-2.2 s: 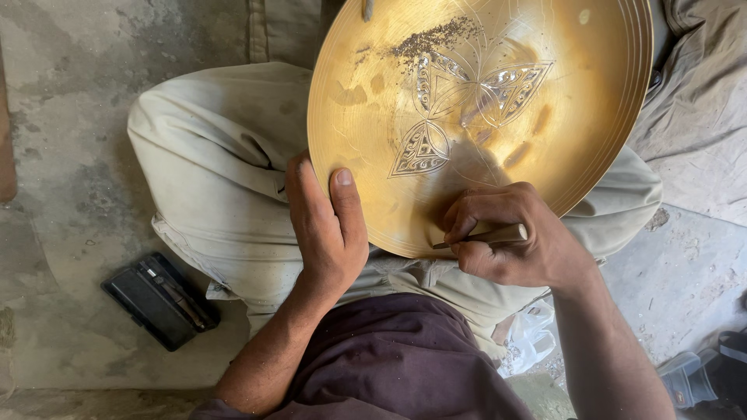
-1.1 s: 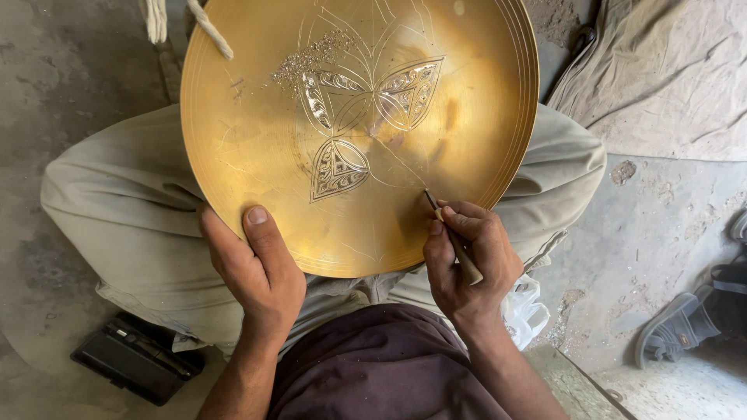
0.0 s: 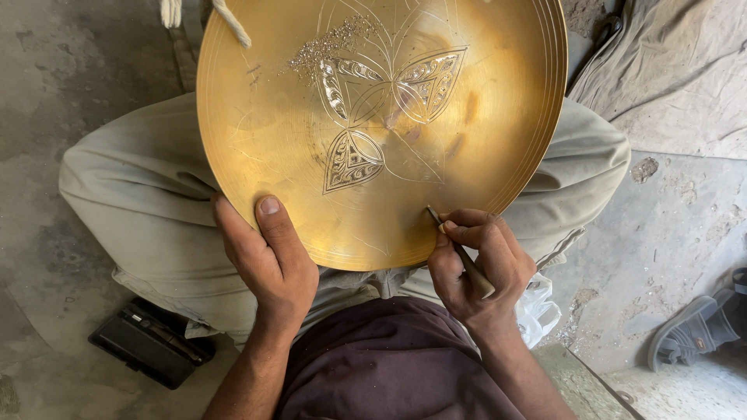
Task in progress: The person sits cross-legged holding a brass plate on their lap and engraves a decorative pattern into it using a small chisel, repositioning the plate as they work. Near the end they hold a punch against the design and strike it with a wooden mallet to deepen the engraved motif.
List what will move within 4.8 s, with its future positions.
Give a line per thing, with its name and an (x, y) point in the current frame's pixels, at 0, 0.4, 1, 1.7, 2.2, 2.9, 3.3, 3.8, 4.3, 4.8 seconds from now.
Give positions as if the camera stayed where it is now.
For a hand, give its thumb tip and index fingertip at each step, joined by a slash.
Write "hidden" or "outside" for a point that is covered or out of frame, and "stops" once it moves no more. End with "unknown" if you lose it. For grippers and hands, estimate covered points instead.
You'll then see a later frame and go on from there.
round engraved brass plate: (383, 91) (382, 88) (385, 87) (384, 85) (384, 85) (390, 81) (392, 79) (393, 74) stops
small metal engraving chisel: (460, 252) (453, 257) (449, 261) (439, 269) (442, 271) (435, 270) (433, 271) (464, 234) (385, 191) (390, 193)
left hand: (269, 202)/(262, 188) (266, 201)/(261, 186) (267, 199)/(260, 183) (265, 200)/(259, 183) (265, 198)/(261, 183) (270, 193)/(263, 176) (274, 191)/(266, 173) (274, 187)/(269, 169) (278, 183)/(269, 158) (280, 184)/(268, 157)
right hand: (450, 231)/(456, 231) (440, 235)/(448, 235) (441, 245)/(444, 247) (430, 254)/(432, 253) (429, 257)/(436, 254) (426, 257)/(425, 254) (419, 260)/(418, 258) (439, 228)/(438, 219) (378, 197)/(367, 182) (377, 196)/(378, 186)

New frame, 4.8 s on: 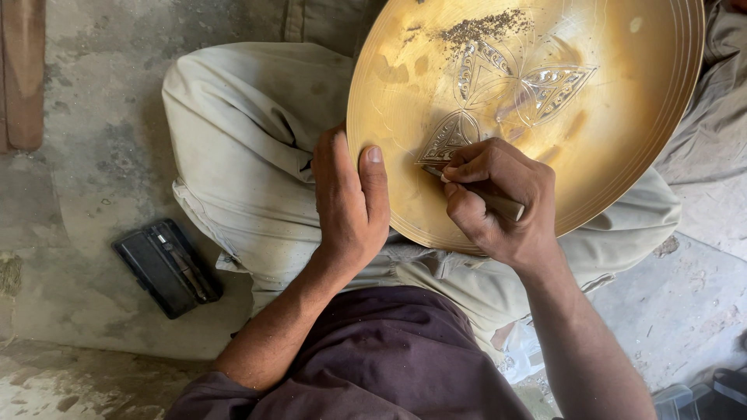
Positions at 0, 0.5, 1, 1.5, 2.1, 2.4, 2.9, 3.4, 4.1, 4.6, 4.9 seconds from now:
round engraved brass plate: (524, 82) (521, 81) (521, 80) (522, 81) (523, 81) (521, 81) (520, 80) (519, 78) (519, 83) (503, 89) (504, 88)
small metal engraving chisel: (473, 190) (475, 202) (478, 208) (481, 211) (480, 210) (478, 214) (482, 219) (488, 225) (508, 231) (587, 218) (565, 215)
left hand: (376, 152)/(370, 125) (376, 153)/(369, 133) (376, 153)/(369, 133) (376, 153)/(371, 131) (376, 152)/(370, 128) (375, 154)/(368, 130) (373, 154)/(366, 127) (373, 155)/(366, 127) (372, 156)/(363, 130) (368, 153)/(362, 139) (369, 150)/(363, 138)
right hand: (459, 190)/(462, 181) (461, 198)/(465, 192) (458, 212)/(465, 204) (460, 213)/(466, 207) (462, 208)/(465, 201) (456, 216)/(464, 210) (463, 223)/(468, 217) (467, 226)/(476, 226) (493, 235)/(490, 230) (570, 210)/(566, 199) (547, 215)/(540, 199)

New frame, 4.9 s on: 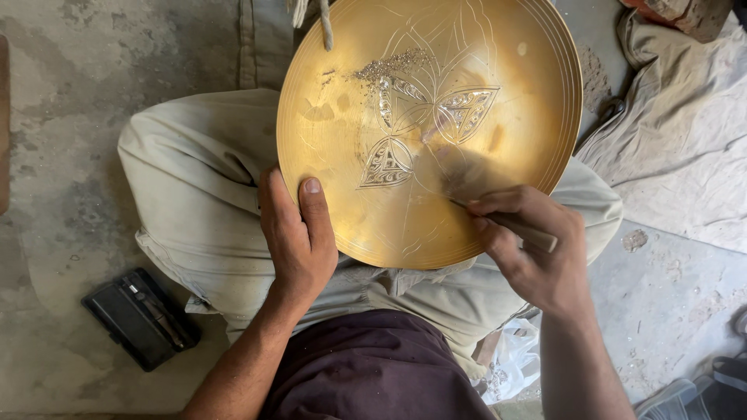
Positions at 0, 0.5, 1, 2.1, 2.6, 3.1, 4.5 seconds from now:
small metal engraving chisel: (504, 222) (468, 191) (464, 196) (475, 211) (472, 203) (464, 218) (436, 246)
right hand: (488, 223)/(480, 209) (449, 193)/(452, 180) (446, 198)/(453, 187) (467, 222)/(451, 213) (461, 213)/(450, 206) (447, 207)/(449, 200) (422, 228)/(428, 226)

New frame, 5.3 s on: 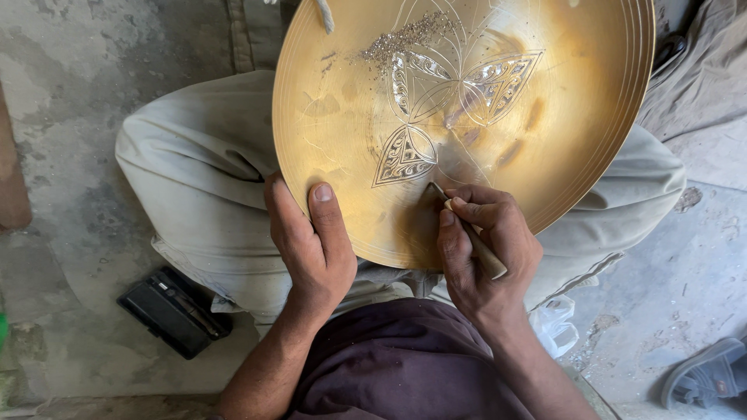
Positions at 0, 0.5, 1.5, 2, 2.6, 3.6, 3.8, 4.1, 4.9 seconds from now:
small metal engraving chisel: (469, 231) (460, 242) (469, 245) (495, 203) (494, 203) (504, 212) (509, 213) (514, 212) (473, 237)
right hand: (452, 210)/(463, 211) (442, 221)/(451, 221) (433, 233)/(443, 225) (474, 204)/(478, 192) (471, 206)/(475, 196) (487, 219)/(485, 213) (494, 223)/(491, 217) (497, 225)/(495, 218) (457, 224)/(467, 215)

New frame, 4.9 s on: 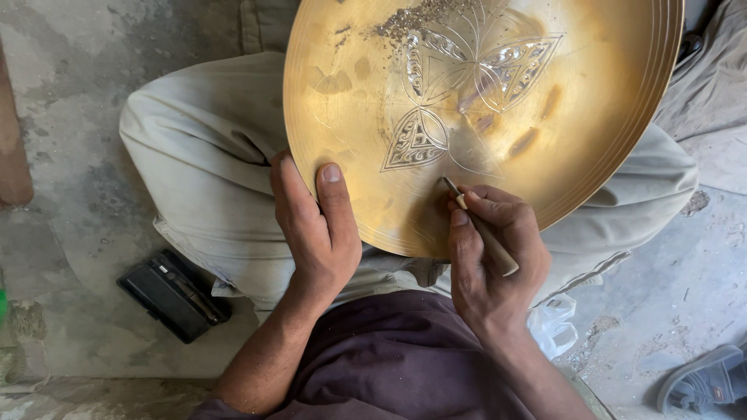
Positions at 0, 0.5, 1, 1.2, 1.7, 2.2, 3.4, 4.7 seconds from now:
small metal engraving chisel: (481, 228) (473, 232) (456, 246) (449, 250) (513, 251) (493, 253) (484, 265) (474, 220)
right hand: (465, 214)/(476, 206) (461, 217)/(467, 212) (440, 227)/(448, 219) (431, 231)/(438, 223) (493, 237)/(500, 230) (479, 232)/(488, 231) (463, 250)/(468, 247) (449, 226)/(451, 211)

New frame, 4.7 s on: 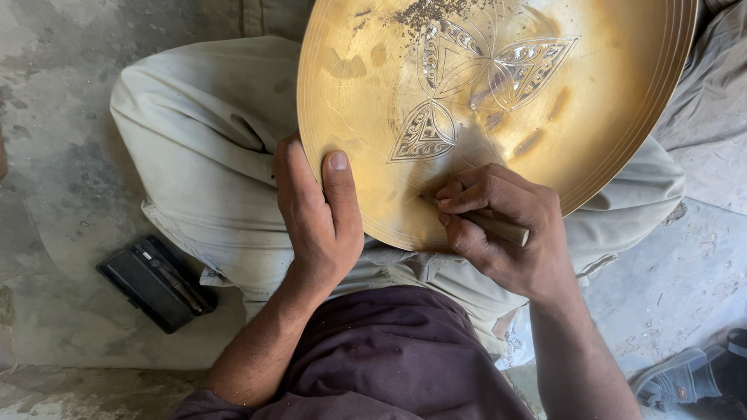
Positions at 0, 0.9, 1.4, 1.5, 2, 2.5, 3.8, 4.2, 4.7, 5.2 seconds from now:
small metal engraving chisel: (475, 217) (483, 226) (488, 234) (489, 235) (504, 244) (497, 245) (502, 249) (485, 211) (482, 213) (490, 223)
right hand: (449, 222)/(453, 208) (455, 228)/(465, 223) (457, 241)/(469, 236) (465, 242)/(470, 238) (481, 227)/(496, 227) (474, 218)/(493, 228) (465, 240)/(475, 229) (459, 212)/(465, 196) (456, 214)/(464, 205) (463, 223)/(471, 218)

